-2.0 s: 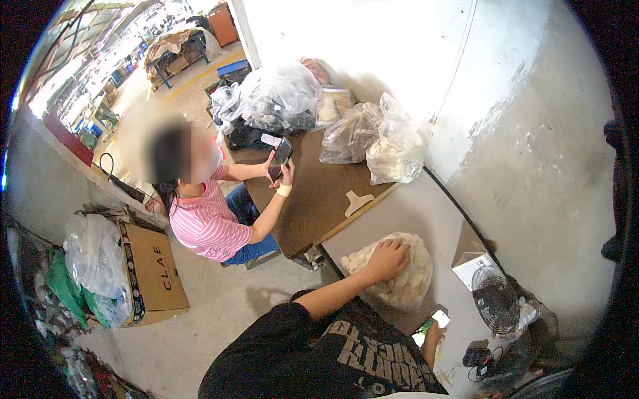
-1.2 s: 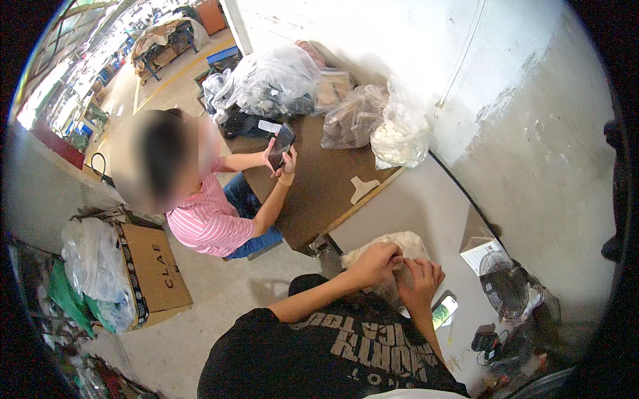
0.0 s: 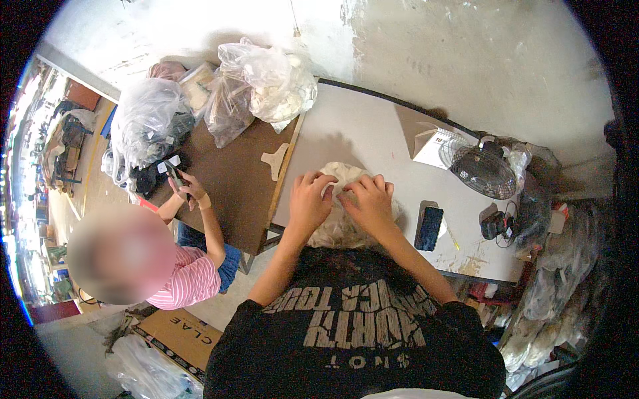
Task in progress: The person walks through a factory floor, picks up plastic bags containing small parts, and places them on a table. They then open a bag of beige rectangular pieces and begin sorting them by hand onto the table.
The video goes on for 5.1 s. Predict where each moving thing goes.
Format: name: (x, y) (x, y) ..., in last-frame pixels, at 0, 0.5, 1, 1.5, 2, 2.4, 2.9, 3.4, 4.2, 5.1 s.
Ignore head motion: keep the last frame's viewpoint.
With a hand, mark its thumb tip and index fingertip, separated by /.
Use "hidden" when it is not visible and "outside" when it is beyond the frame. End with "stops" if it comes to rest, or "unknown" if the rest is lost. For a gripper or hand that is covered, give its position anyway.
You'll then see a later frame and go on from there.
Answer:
clear plastic bag of beige pieces: (342, 207) (335, 216) (332, 210) (336, 220) (335, 213) (344, 217) (340, 216) (343, 219) (341, 223) (346, 224)
left hand: (331, 189)/(333, 182) (335, 197)/(340, 187) (219, 144)/(218, 137) (341, 198)/(342, 184) (173, 158)/(166, 151) (345, 202)/(348, 194) (348, 208)/(358, 196) (350, 204)/(358, 192) (340, 209)/(342, 198) (351, 210)/(343, 193)
right hand: (342, 200)/(349, 189) (341, 204)/(350, 191) (344, 199)/(352, 191) (347, 197)/(354, 188) (350, 202)/(356, 195) (345, 206)/(355, 196) (352, 210)/(364, 197) (362, 206)/(367, 195) (357, 201)/(357, 191) (368, 203)/(360, 188)

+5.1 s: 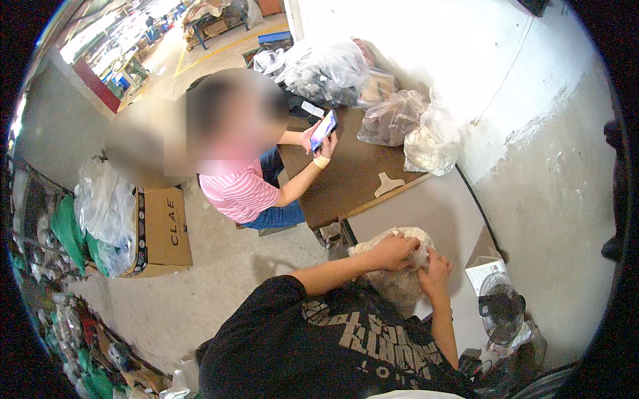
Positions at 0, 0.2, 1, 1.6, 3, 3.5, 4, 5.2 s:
clear plastic bag of beige pieces: (395, 269) (397, 273) (405, 261) (414, 253) (412, 261) (408, 260) (410, 259) (378, 241)
left hand: (409, 263)/(415, 248) (404, 261)/(409, 250) (400, 235)/(403, 229) (390, 234)/(393, 231) (386, 242)/(391, 215) (387, 240)/(393, 218) (388, 240)/(398, 218) (345, 227)/(348, 219)
right hand: (421, 270)/(426, 255) (426, 266)/(427, 260) (439, 265)/(441, 263) (421, 251)/(421, 246) (396, 254)/(402, 239) (378, 260)/(383, 247) (382, 266)/(381, 261) (396, 155)/(399, 141)

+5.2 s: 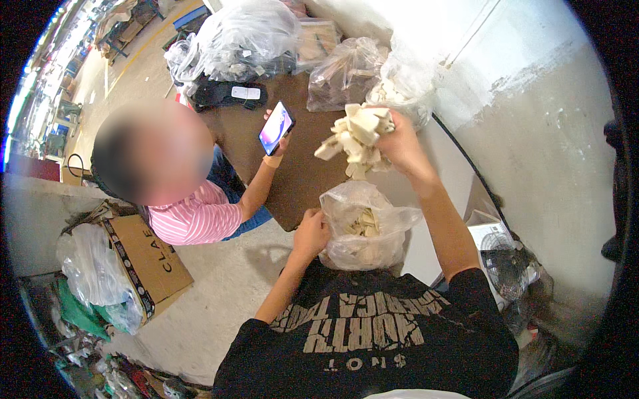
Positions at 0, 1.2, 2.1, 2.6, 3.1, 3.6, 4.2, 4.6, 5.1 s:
clear plastic bag of beige pieces: (363, 227) (361, 227) (370, 245) (364, 241) (370, 243) (355, 237) (356, 233) stops
handful of beige rectangular pieces: (357, 138) (335, 151) (335, 151) (335, 151) (335, 151) (335, 151) (335, 151) hidden hidden
handful of beige rectangular pieces: hidden hidden hidden hidden hidden hidden (358, 145) (343, 131) hidden
left hand: (323, 223)/(323, 212) (326, 228)/(314, 190) (360, 259)/(363, 208) (330, 244)/(323, 197) (343, 255)/(347, 203) (320, 243)/(309, 194) (316, 226)/(304, 187) (314, 232)/(302, 194) (313, 234)/(304, 191)
right hand: (361, 139)/(360, 118) (352, 127)/(345, 131) (337, 236)/(336, 209) (341, 246)/(342, 236) (320, 241)/(317, 216) (334, 248)/(327, 235) (345, 148)/(346, 135) (338, 113)/(351, 111) (366, 131)/(356, 131)

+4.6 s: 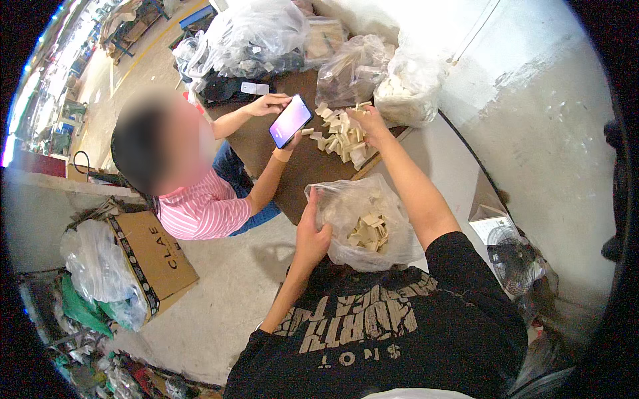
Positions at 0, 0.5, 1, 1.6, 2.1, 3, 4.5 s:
clear plastic bag of beige pieces: (361, 225) (365, 224) (377, 228) (363, 230) (362, 228) (363, 223) (425, 247)
handful of beige rectangular pieces: hidden hidden hidden (369, 193) (349, 123) hidden hidden
left hand: (324, 225)/(312, 187) (323, 225)/(315, 183) (344, 241)/(348, 194) (322, 230)/(312, 189) (324, 237)/(314, 198) (326, 231)/(323, 196) (409, 263)/(418, 279)
right hand: (347, 108)/(359, 107) (375, 124)/(365, 125) (350, 237)/(346, 224) (370, 199)/(364, 185) (343, 123)/(342, 122) (402, 237)/(386, 224) (484, 273)/(483, 270)

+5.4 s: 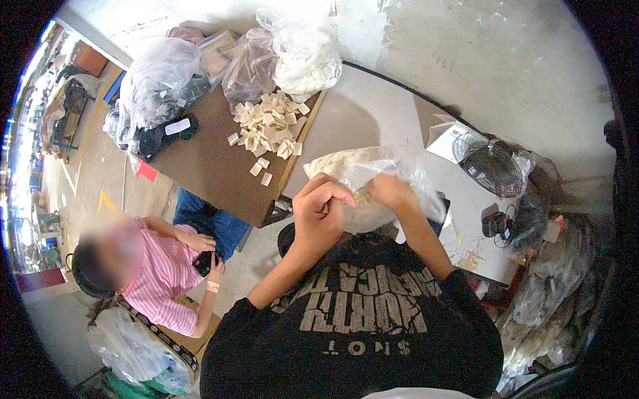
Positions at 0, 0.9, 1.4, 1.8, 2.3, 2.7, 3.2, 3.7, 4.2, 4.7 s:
clear plastic bag of beige pieces: (367, 186) (369, 184) (367, 181) (367, 179) (370, 176) (370, 176) (372, 174) (385, 176) (372, 176) (369, 184)
handful of beige rectangular pieces: hidden hidden hidden hidden (254, 122) (248, 113) (334, 81) hidden hidden hidden
left hand: (335, 198)/(350, 202) (333, 189)/(350, 189) (339, 188)/(353, 183) (287, 133)/(275, 114) (268, 131)/(269, 119) (249, 119)/(247, 103) (335, 95)/(348, 58) (390, 163)/(401, 144) (383, 162)/(377, 122) (399, 153)/(399, 147)
right hand: (376, 178)/(376, 171) (384, 182)/(375, 171) (379, 189)/(372, 172) (388, 205)/(385, 192) (391, 200)/(389, 187) (397, 196)/(394, 184) (410, 206)/(407, 189) (440, 214)/(435, 200) (441, 167)/(439, 142) (430, 156)/(421, 142)

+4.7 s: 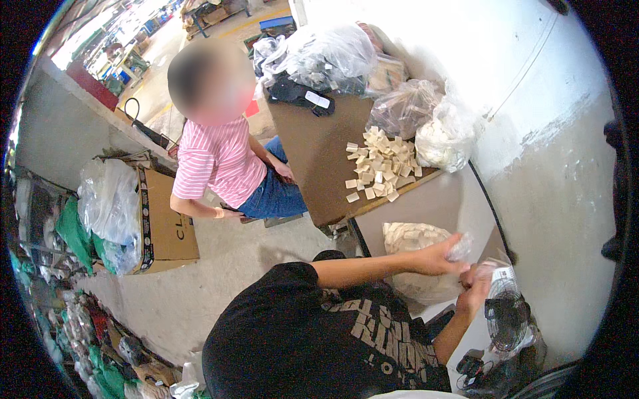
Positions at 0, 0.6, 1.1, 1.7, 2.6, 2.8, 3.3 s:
clear plastic bag of beige pieces: (424, 263) (420, 263) (420, 261) (419, 258) (426, 256) (422, 259) (437, 272)
left hand: (463, 259)/(465, 254) (444, 265)/(470, 252) (454, 260)/(466, 221) (468, 235)/(459, 248) (452, 277)/(444, 282) (447, 257)/(444, 266) (444, 270)/(441, 276)
right hand: (478, 278)/(480, 263) (451, 265)/(447, 255) (461, 257)/(460, 257) (463, 249)/(467, 257) (473, 262)/(473, 264) (454, 268)/(457, 263) (439, 265)/(443, 263)

